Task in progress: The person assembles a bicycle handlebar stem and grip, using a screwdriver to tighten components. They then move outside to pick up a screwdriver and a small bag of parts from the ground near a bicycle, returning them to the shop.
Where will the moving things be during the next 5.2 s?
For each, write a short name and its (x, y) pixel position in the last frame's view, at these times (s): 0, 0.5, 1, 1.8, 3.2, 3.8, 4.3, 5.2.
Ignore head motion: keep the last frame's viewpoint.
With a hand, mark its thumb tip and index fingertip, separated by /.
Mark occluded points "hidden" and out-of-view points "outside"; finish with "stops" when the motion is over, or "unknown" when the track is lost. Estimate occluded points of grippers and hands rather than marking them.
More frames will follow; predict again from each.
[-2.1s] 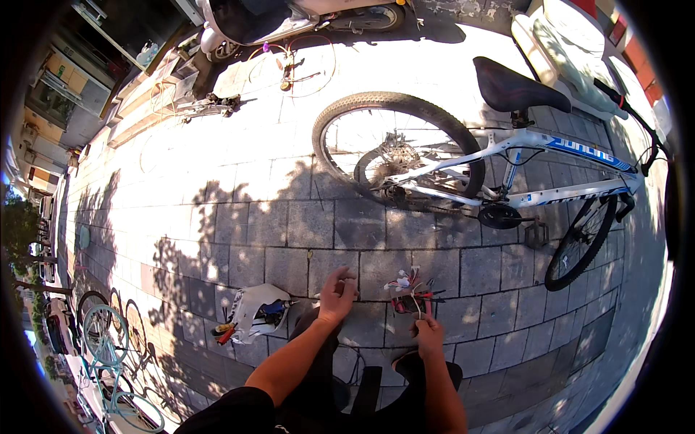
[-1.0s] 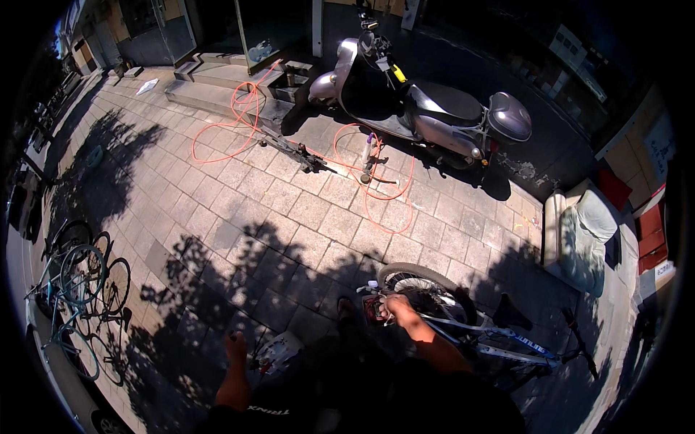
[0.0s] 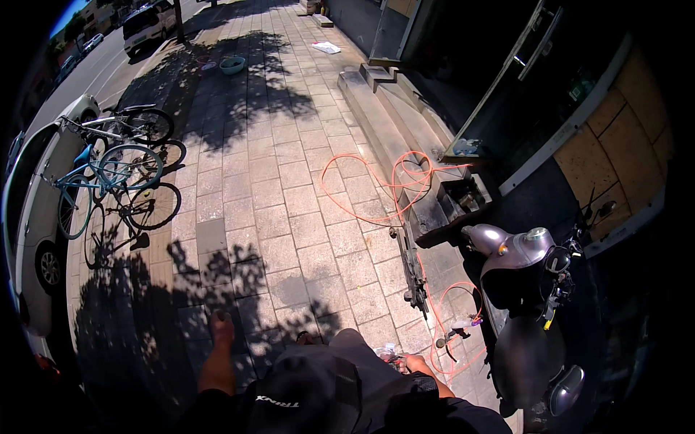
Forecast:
small red and black tool caddy with handle: (393, 361) (385, 265) (405, 180) (422, 136) (484, 96) (499, 82) (490, 70) (462, 45)
left hand: (226, 314)/(220, 311) (237, 249)/(232, 248) (275, 176)/(267, 181) (355, 80)/(346, 81) (433, 41)/(427, 42) (454, 49)/(448, 50) (451, 47)/(447, 48) (459, 41)/(456, 44)
right hand: (403, 359)/(398, 362) (400, 263)/(397, 265) (411, 174)/(410, 180) (431, 132)/(430, 135) (489, 91)/(488, 95) (502, 80)/(502, 82) (495, 66)/(496, 68) (466, 41)/(464, 42)

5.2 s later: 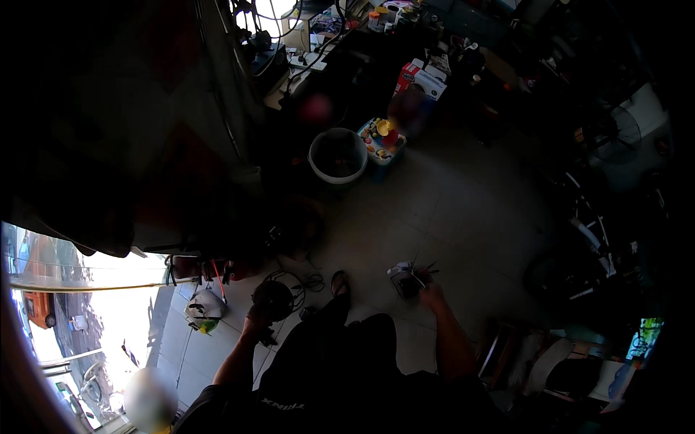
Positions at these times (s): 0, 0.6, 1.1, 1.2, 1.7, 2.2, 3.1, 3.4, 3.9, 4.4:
small red and black tool caddy with handle: (407, 281) (375, 216) (351, 205) (348, 207) (353, 211) (343, 207) stops
left hand: (270, 312)/(264, 307) (294, 363)/(286, 366) (324, 376)/(321, 380) (329, 387)/(328, 392) (330, 398)/(320, 402) (331, 390)/(320, 396) (289, 302)/(280, 298) (313, 349)/(305, 351) (324, 405)/(318, 409) outside
right hand: (423, 291)/(426, 280) (376, 228)/(378, 230) (347, 215)/(351, 214) (347, 215)/(350, 215) (348, 211)/(351, 211) (327, 211)/(328, 214) (293, 344)/(284, 328) (353, 349)/(349, 336) (339, 377)/(333, 366) (319, 365)/(327, 361)

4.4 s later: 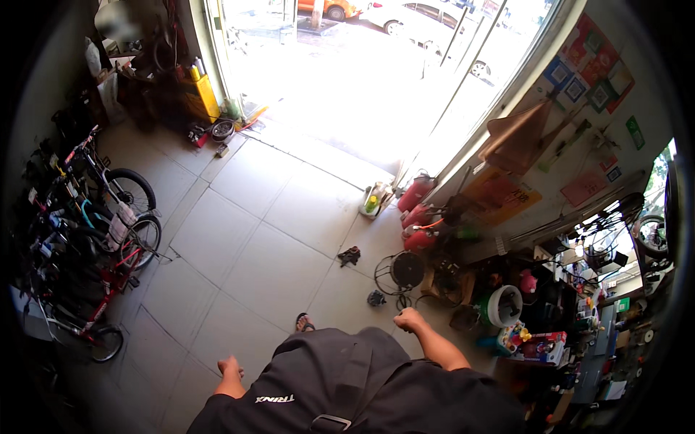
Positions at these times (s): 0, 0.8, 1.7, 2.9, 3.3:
left hand: (232, 355)/(229, 358) (214, 259)/(209, 265) (254, 97)/(249, 99) (313, 65)/(312, 68) (308, 88)/(307, 86)
right hand: (398, 320)/(402, 326) (341, 193)/(343, 197) (363, 160)/(365, 164) (380, 100)/(381, 107) (391, 107)/(390, 111)

